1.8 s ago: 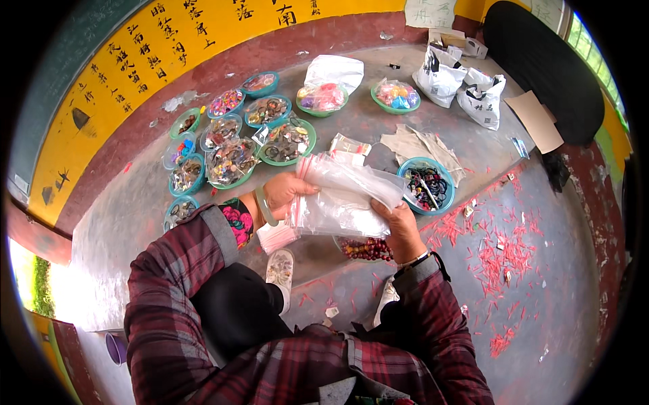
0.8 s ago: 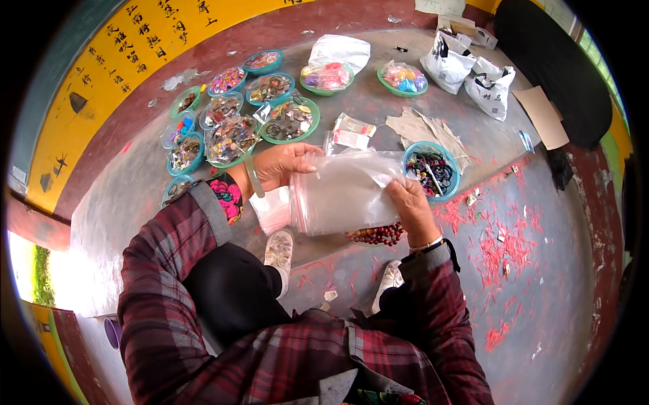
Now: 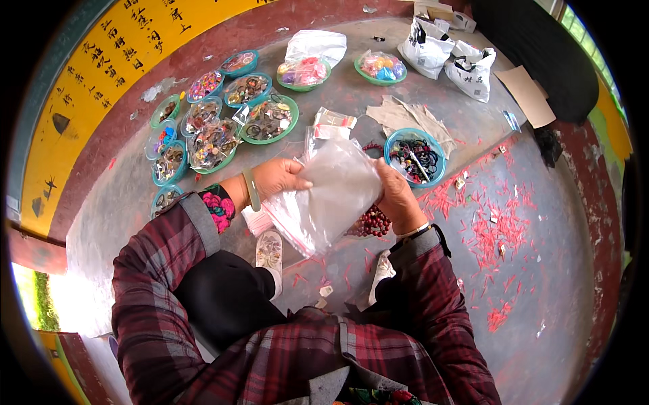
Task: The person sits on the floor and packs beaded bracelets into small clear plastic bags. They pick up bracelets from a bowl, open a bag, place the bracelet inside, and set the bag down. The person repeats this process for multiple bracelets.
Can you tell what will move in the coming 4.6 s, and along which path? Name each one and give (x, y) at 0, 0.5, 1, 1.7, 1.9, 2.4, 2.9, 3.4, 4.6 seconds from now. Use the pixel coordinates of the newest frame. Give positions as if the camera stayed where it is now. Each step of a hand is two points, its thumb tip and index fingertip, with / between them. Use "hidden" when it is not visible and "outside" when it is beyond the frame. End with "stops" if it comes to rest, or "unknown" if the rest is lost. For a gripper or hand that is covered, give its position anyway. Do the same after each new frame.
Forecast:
stack of clear zip bags with red seals: (324, 195) (317, 171) (320, 182) (343, 176) (342, 175) (315, 155) (260, 154) (252, 190) (254, 199)
left hand: (309, 185)/(314, 183) (310, 159)/(319, 155) (309, 166)/(321, 166) (314, 163)/(321, 159) (312, 163)/(319, 158) (296, 141)/(300, 139) (257, 151)/(261, 149) (245, 195)/(247, 194) (248, 201)/(247, 205)
right hand: (378, 163)/(354, 164) (350, 171)/(341, 163) (364, 165)/(351, 157) (349, 171)/(340, 156) (344, 174)/(335, 158) (336, 188)/(329, 182) (340, 184)/(333, 180) (335, 194)/(329, 195) (335, 207)/(329, 209)

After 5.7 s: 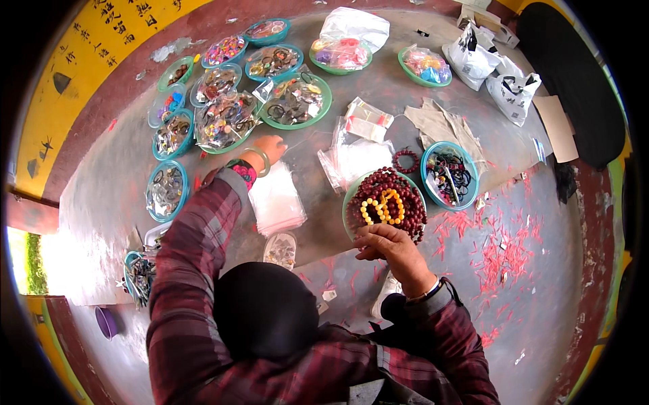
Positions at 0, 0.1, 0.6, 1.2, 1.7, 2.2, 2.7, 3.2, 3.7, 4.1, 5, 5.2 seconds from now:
loose stack of clear zip bags: (360, 162) (360, 162) (360, 162) (368, 160) (350, 159) (389, 91) (402, 186) (401, 179) (409, 187) (415, 183) (391, 182) (400, 184)
left hand: (285, 149)/(280, 141) (301, 150)/(294, 147) (349, 164)/(344, 151) (347, 156)/(344, 149) (338, 154)/(334, 140) (362, 80)/(364, 70) (376, 165)/(384, 143) (375, 174)/(379, 149) (386, 188)/(384, 175) (397, 184)/(393, 175) (344, 111)/(346, 113) (356, 144)/(387, 156)
right hand: (370, 236)/(360, 235) (371, 239)/(361, 237) (388, 247)/(376, 246) (392, 249)/(376, 247) (387, 242)/(374, 242) (431, 194)/(417, 185) (452, 195)/(418, 169) (431, 184)/(406, 175) (433, 184)/(408, 175) (425, 182)/(404, 177) (409, 195)/(398, 180) (417, 195)/(406, 176)

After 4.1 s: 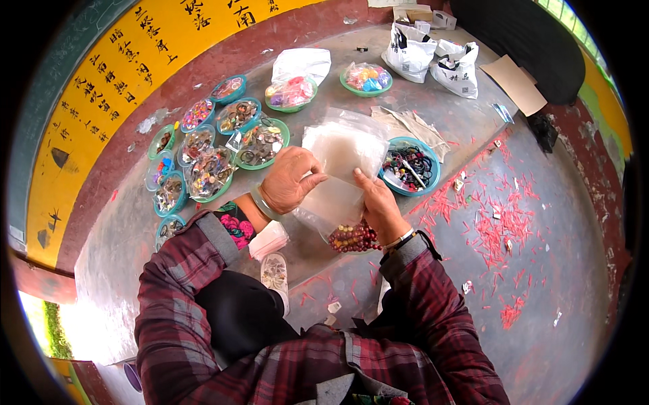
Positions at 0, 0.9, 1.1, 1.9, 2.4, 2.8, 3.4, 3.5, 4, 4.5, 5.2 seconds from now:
loose stack of clear zip bags: (340, 172) (323, 179) (323, 176) (318, 183) (326, 187) (326, 203) (328, 198) (322, 197) (330, 200) (326, 190) (326, 207)
left hand: (323, 177)/(316, 171) (275, 139)/(285, 140) (276, 156)/(316, 160) (309, 191)/(319, 178) (318, 198)/(328, 181) (309, 191)/(329, 182) (317, 191)/(327, 187) (316, 188)/(326, 182) (317, 195)/(329, 193) (299, 168)/(312, 170) (314, 180)/(331, 185)
right hand: (357, 172)/(343, 174) (343, 185)/(334, 177) (347, 182)/(338, 171) (347, 189)/(357, 157) (342, 197)/(344, 189) (343, 199)/(341, 193) (340, 200)/(339, 196) (352, 193)/(349, 184) (358, 188)/(355, 179) (366, 185)/(360, 175) (349, 194)/(347, 188)

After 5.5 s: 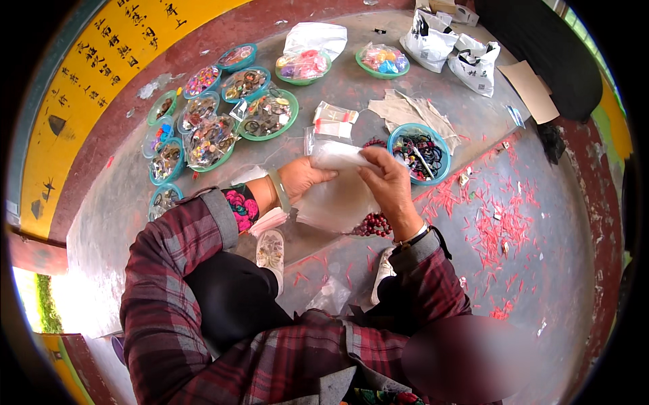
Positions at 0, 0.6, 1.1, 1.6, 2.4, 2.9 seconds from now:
loose stack of clear zip bags: (335, 187) (338, 174) (330, 163) (293, 167) (263, 200) (263, 197)
left hand: (336, 175)/(346, 164) (329, 158)/(339, 146) (312, 134)/(324, 126) (267, 139)/(274, 128) (242, 203)/(238, 191) (265, 222)/(270, 213)
right hand: (360, 169)/(363, 154) (364, 156)/(365, 141) (360, 166)/(353, 153) (318, 183)/(314, 178) (281, 207)/(286, 208) (315, 256)/(319, 258)

